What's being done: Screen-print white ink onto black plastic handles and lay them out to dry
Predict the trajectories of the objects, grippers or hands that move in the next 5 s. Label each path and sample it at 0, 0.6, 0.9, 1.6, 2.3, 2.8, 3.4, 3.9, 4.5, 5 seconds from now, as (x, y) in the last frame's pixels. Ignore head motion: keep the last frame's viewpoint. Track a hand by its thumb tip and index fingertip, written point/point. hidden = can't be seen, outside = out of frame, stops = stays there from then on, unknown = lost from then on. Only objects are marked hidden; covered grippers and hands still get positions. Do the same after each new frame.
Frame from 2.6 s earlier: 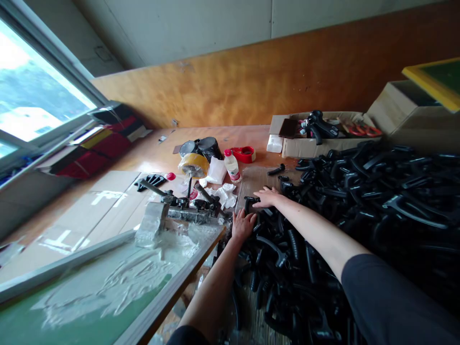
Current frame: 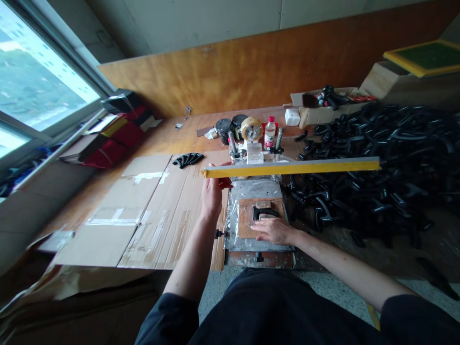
hinged screen-printing frame: (287, 169) (269, 216) (268, 213) (269, 214) (287, 167) (287, 167) (287, 167) (291, 167) (270, 214) (266, 213)
ink-covered squeegee: (254, 153) (256, 185) (257, 212) (254, 195) (254, 153) (254, 153) (254, 153) (254, 153) (254, 153) (259, 219)
black plastic handle: (266, 213) hidden hidden hidden (262, 209) (203, 220) (205, 227) stops
black plastic handle: hidden hidden hidden hidden hidden (427, 244) (337, 220) (260, 211) hidden hidden
left hand: (213, 165)/(229, 164) (241, 219)/(236, 210) (240, 220)/(237, 212) (239, 218)/(234, 208) (248, 202)/(255, 206) (209, 222)/(206, 228) (215, 204)/(215, 209) (219, 165)/(227, 176) (238, 220)/(234, 211) (240, 221)/(237, 213)
right hand: (257, 240)/(250, 228) (258, 189)/(253, 179) (265, 210)/(261, 215) (256, 202)/(248, 193) (263, 212)/(266, 212) (414, 247)/(413, 237) (331, 223)/(331, 217) (263, 217)/(257, 211) (285, 183)/(284, 172) (270, 215)/(265, 221)

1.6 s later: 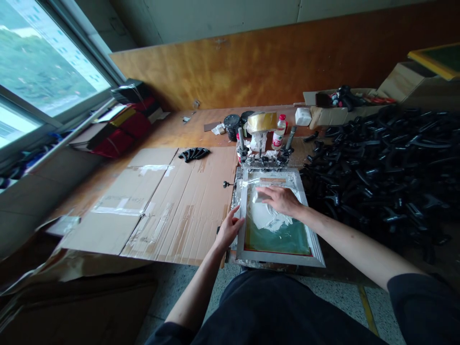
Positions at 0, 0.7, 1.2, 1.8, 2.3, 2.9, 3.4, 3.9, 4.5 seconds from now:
hinged screen-printing frame: (277, 216) (310, 168) (310, 168) (310, 168) (311, 169) (277, 216) (272, 214) (274, 215) (310, 174)
ink-covered squeegee: (262, 196) (264, 152) (264, 152) (264, 152) (264, 152) (264, 152) (266, 220) (261, 206) (264, 152)
black plastic handle: hidden (268, 210) (207, 216) (209, 224) stops
black plastic handle: hidden hidden (446, 261) (350, 228) (267, 212) hidden hidden hidden (267, 211)
left hand: (244, 218)/(239, 207) (256, 202)/(262, 207) (213, 219)/(209, 225) (220, 201)/(220, 207) (230, 162)/(236, 174) (243, 219)/(239, 209) (245, 220)/(241, 212) (245, 220)/(241, 211) (232, 176)/(241, 177)
right hand: (263, 202)/(256, 192) (269, 214)/(272, 213) (430, 263)/(429, 252) (342, 231)/(341, 224) (269, 218)/(263, 212) (294, 185)/(294, 174) (276, 217)/(271, 223) (266, 209)/(259, 203) (278, 207)/(282, 207)

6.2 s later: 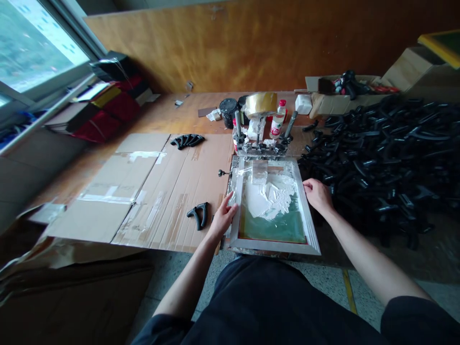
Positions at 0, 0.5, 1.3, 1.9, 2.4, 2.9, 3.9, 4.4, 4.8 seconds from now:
hinged screen-printing frame: (272, 204) (270, 202) (275, 205) (309, 153) (309, 153) (309, 153) (283, 198) (285, 195) (270, 203)
ink-covered squeegee: (259, 172) (257, 199) (260, 169) (262, 138) (262, 138) (262, 138) (262, 138) (262, 138) (260, 175)
black plastic handle: hidden hidden hidden (259, 199) (185, 226) (186, 224) (189, 219) stops
black plastic handle: hidden hidden hidden hidden (303, 187) (270, 202) hidden hidden hidden
left hand: (238, 204)/(233, 194) (239, 207)/(235, 198) (234, 197)/(235, 192) (255, 199)/(264, 207) (191, 221)/(195, 229) (204, 196)/(205, 204) (225, 180)/(237, 182) (224, 178)/(236, 181) (241, 206)/(237, 196)
right hand: (304, 181)/(300, 182) (265, 198)/(262, 200) (263, 167)/(259, 152) (263, 205)/(265, 205) (312, 188)/(304, 184) (271, 204)/(269, 199) (257, 207)/(255, 199) unknown

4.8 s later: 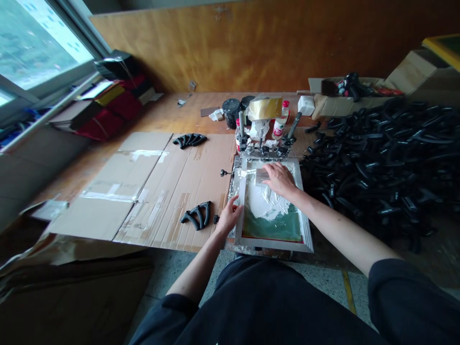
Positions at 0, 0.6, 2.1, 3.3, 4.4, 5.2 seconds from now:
hinged screen-printing frame: (272, 203) (272, 204) (310, 157) (276, 205) (273, 206) (323, 154)
ink-covered squeegee: (262, 175) (264, 204) (269, 137) (269, 137) (262, 194) (267, 137)
black plastic handle: hidden hidden (181, 231) (188, 222) stops
black plastic handle: hidden hidden (295, 183) hidden hidden (262, 201)
left hand: (243, 206)/(239, 196) (243, 205)/(239, 197) (192, 224)/(195, 233) (239, 204)/(239, 196) (242, 206)/(238, 198) (258, 203)/(265, 209)
right hand: (262, 181)/(260, 170) (272, 204)/(264, 205) (301, 190)/(296, 193) unknown

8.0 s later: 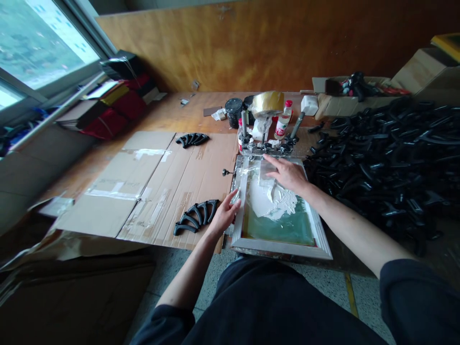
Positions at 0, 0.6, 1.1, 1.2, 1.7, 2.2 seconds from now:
hinged screen-printing frame: (277, 206) (313, 152) stops
ink-covered squeegee: (267, 172) (271, 134) stops
black plastic handle: hidden (266, 201) (188, 236) (180, 240) (182, 227) (179, 228)
left hand: (240, 200)/(239, 192) (254, 186)/(261, 191) (190, 229)/(200, 231) (183, 232)/(196, 235) (189, 226)/(187, 232) (207, 213)/(200, 212)
right hand: (271, 173)/(267, 158) (271, 204)/(274, 204) (317, 194)/(312, 189) (318, 192)/(311, 187) (322, 179)/(315, 176) (278, 204)/(263, 199)

